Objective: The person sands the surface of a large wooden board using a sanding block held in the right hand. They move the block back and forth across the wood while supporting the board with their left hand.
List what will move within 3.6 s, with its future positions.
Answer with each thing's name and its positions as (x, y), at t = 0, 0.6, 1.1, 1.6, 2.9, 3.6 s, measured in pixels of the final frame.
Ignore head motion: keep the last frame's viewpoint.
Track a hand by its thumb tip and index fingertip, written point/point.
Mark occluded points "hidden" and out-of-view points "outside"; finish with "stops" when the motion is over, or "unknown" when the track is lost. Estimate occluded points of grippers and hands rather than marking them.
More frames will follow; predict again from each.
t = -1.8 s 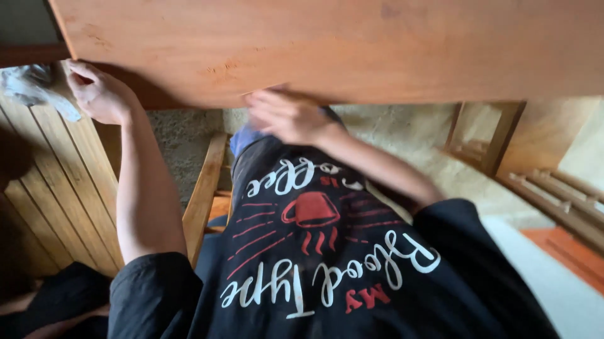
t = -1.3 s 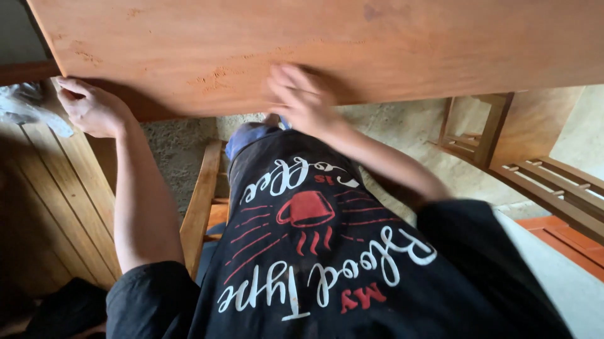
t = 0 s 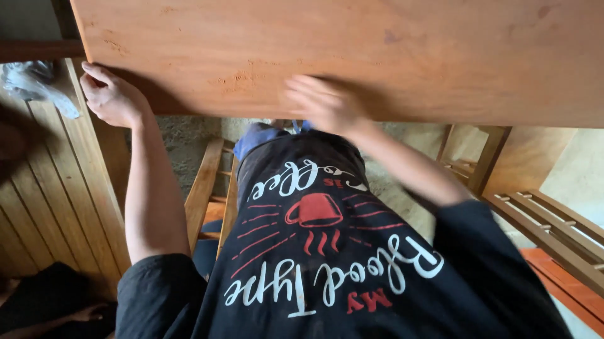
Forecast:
brown sandpaper block: (307, 92) (354, 97) (288, 90) (276, 92) (359, 99) (386, 108)
right hand: (306, 102)/(293, 94) (337, 108)/(335, 95) (287, 103)/(276, 92) (275, 111)/(271, 94) (342, 110)/(339, 96) (367, 119)/(371, 102)

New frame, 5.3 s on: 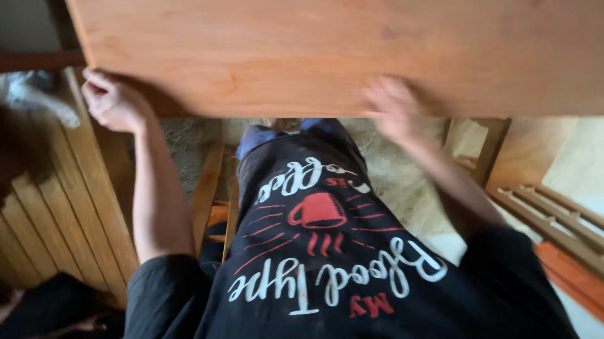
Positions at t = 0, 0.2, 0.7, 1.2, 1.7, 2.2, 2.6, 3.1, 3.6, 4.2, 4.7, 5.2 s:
brown sandpaper block: (383, 95) (416, 101) (305, 93) (246, 90) (277, 95) (356, 101) (418, 104) (346, 99) (364, 103) (259, 110) (349, 115) (389, 98)
left hand: (83, 73)/(101, 77) (89, 74)/(99, 76) (85, 76)/(96, 76) (86, 77)/(96, 77) (87, 77)/(96, 77) (89, 79)/(98, 80) (87, 76)/(105, 80) (90, 78)/(104, 82) (342, 118)/(333, 84) (276, 124)/(287, 100) (354, 133)/(365, 102) (393, 127)/(394, 90)
right hand: (365, 108)/(366, 90) (393, 110)/(400, 92) (292, 111)/(285, 97) (251, 112)/(243, 94) (273, 123)/(270, 98) (324, 133)/(338, 94) (380, 124)/(391, 97) (330, 121)/(329, 99) (360, 122)/(361, 109) (495, 94)/(504, 90) (495, 81)/(504, 78) (505, 85)/(509, 79)

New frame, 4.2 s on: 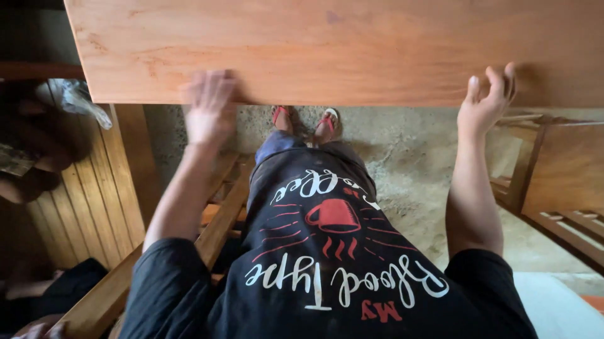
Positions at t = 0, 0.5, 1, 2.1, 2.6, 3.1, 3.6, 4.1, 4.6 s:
brown sandpaper block: (211, 89) (297, 94) (340, 76) (314, 79) (330, 89) (330, 97) (323, 91) (292, 91) (255, 97)
left hand: (233, 106)/(238, 80) (305, 113)/(314, 81) (347, 106)/(345, 68) (318, 106)/(324, 75) (344, 113)/(341, 81) (335, 116)/(340, 85) (328, 117)/(326, 81) (295, 114)/(301, 79) (261, 114)/(259, 85)
right hand: (475, 74)/(485, 68) (473, 59)/(484, 54) (478, 58)/(484, 52) (478, 62)/(482, 53) (477, 62)/(479, 54) stops

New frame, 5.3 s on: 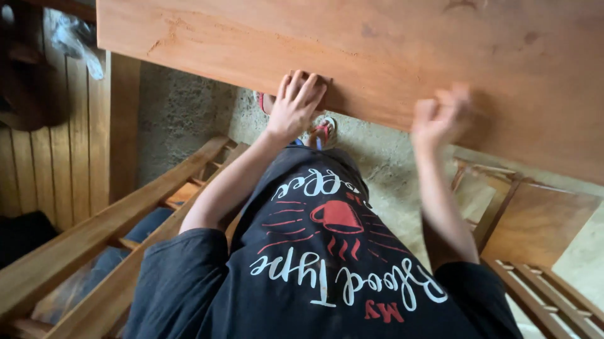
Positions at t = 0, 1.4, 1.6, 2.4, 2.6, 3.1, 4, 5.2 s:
brown sandpaper block: (310, 90) (185, 38) (92, 2) (143, 21) (145, 27) (202, 46) (102, 2) (167, 40)
left hand: (320, 107)/(323, 86) outside (96, 7)/(119, 15) (94, 3)/(118, 8) (100, 7)/(121, 11) (96, 3)/(119, 10) outside/(107, 4) outside/(111, 3)
right hand: (424, 102)/(436, 94) (170, 58)/(167, 34) (93, 40)/(65, 9) (133, 43)/(123, 19) (132, 46)/(127, 22) (186, 65)/(186, 40) (100, 26)/outside (157, 58)/(145, 39)

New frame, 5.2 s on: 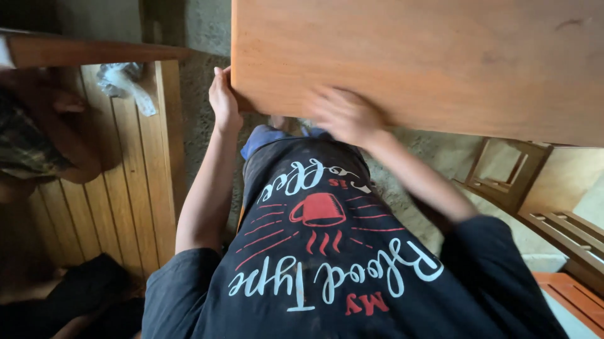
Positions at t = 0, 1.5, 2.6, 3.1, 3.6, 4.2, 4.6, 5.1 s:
brown sandpaper block: (327, 104) (407, 106) (489, 125) (511, 131) (547, 140) (533, 135) (596, 141) (590, 140)
left hand: (216, 66)/(237, 65) (429, 310)/(439, 297) outside outside (359, 112)/(361, 103) (359, 108)/(353, 84) (361, 109)/(350, 83) (365, 108)/(350, 82)
right hand: (314, 120)/(307, 106) (381, 120)/(400, 99) (459, 131)/(481, 120) (490, 131)/(508, 120) (547, 139)/(551, 138) (529, 133)/(538, 127) (594, 138)/(587, 141) (574, 134)/(577, 130)

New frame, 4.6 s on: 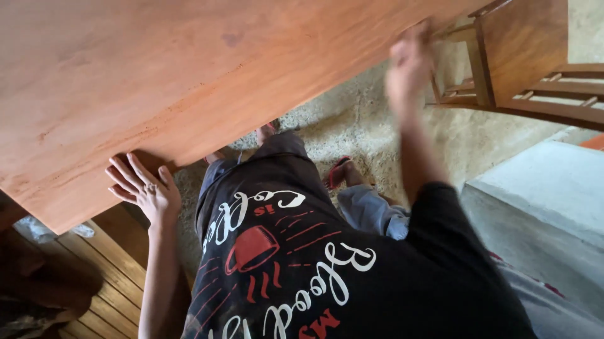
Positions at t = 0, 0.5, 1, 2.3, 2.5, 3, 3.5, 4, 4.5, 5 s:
brown sandpaper block: (413, 41) (423, 36) (402, 26) (289, 83) (271, 95) (231, 107) (257, 101) (308, 68) (362, 44) (392, 29)
left hand: (161, 168)/(127, 157) (159, 167)/(125, 156) (161, 167)/(127, 156) (166, 166)/(129, 154) (169, 168)/(131, 155) (171, 171)/(132, 155) (166, 153)/(129, 147) (165, 131)/(131, 134) stops
right hand: (408, 40)/(405, 46) (402, 41)/(405, 34) (384, 31)/(392, 16) (275, 83)/(277, 81) (251, 109)/(248, 92) (223, 125)/(222, 103) (257, 119)/(247, 100) (299, 86)/(298, 67) (341, 58)/(354, 29) (369, 41)/(389, 10)

